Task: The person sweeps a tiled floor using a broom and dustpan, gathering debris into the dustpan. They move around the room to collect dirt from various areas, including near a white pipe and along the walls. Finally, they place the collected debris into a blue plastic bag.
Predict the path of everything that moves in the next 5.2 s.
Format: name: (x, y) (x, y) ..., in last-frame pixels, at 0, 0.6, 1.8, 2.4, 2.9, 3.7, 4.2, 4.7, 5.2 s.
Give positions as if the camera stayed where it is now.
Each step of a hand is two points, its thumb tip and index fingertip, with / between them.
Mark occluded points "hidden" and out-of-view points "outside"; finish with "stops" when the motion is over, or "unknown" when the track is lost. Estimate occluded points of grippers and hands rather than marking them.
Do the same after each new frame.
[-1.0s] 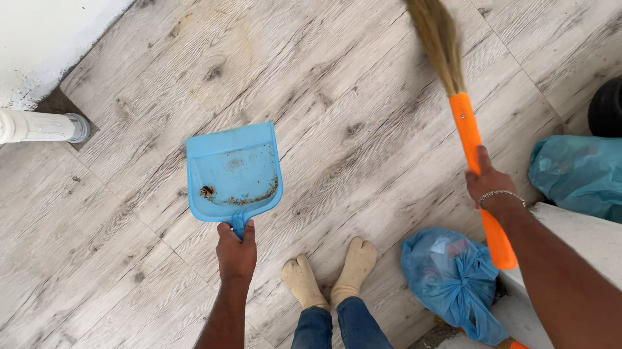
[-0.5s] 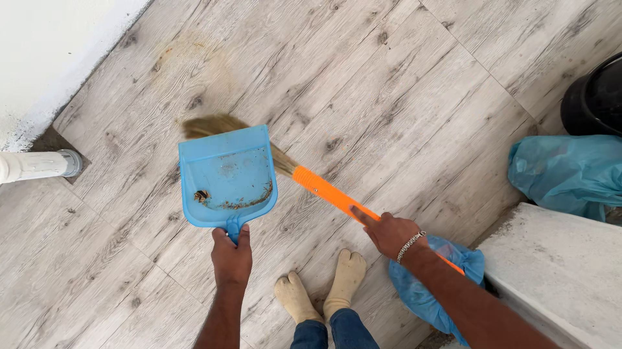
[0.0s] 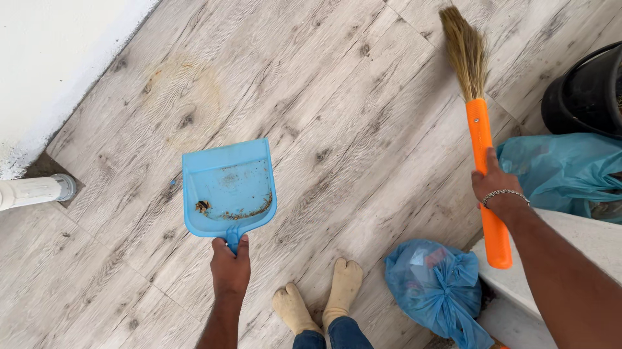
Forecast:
blue plastic dustpan: (229, 190) (190, 209) (176, 168) (155, 82) (140, 59) (242, 46) (288, 52) (331, 62) (352, 57)
grass broom with orange handle: (478, 121) (311, 234) (375, 191) (228, 212) (276, 183) (306, 189) (373, 170) (361, 143) (393, 104)
left hand: (245, 237)/(231, 243) (209, 256)/(196, 262) (156, 214)/(141, 205) (117, 126)/(104, 116) (99, 100)/(87, 87) (195, 76)/(187, 63) (238, 75)/(231, 60) (282, 73)/(277, 60) (313, 70)/(309, 60)
right hand: (475, 173)/(492, 147) (363, 280)/(348, 253) (348, 233)/(376, 221) (175, 216)/(206, 232) (209, 171)/(240, 199) (260, 167)/(289, 198) (294, 164)/(329, 191) (287, 152)/(320, 172) (316, 125)/(350, 140)

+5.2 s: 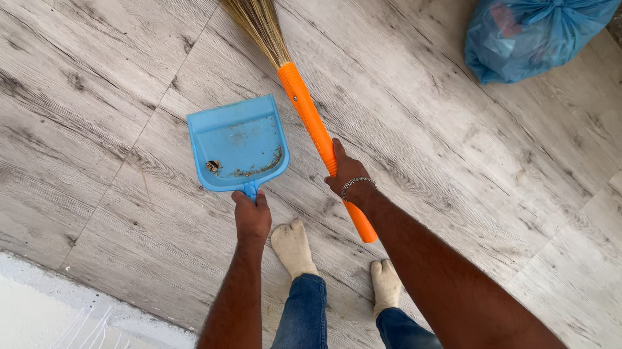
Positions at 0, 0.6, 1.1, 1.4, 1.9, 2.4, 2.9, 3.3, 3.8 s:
blue plastic dustpan: (238, 145) (244, 124) (249, 106) (249, 106) (249, 106) (249, 106) (249, 106) (249, 106) hidden
grass broom with orange handle: (294, 87) (281, 63) (281, 63) (281, 63) (281, 63) (281, 63) (281, 63) (281, 63) hidden
knotted blue plastic trash bag: (530, 34) (530, 34) (530, 34) (530, 34) (530, 34) (514, 7) (507, 35) (558, 72) outside
left hand: (260, 190)/(246, 193) (260, 172)/(232, 167) (359, 131)/(331, 116) (441, 118)/(413, 104) (481, 40)/(458, 11) (446, 21)/(425, 9) (447, 44)/(422, 36) (498, 63)/(458, 61) (582, 117)/(553, 105)
right hand: (324, 181)/(336, 136) (362, 148)/(362, 125) (459, 134)/(459, 116) (520, 131)/(522, 115) (529, 86)/(535, 66) (528, 49)/(540, 39) (528, 75)/(531, 67) (584, 87)/(576, 85) outside

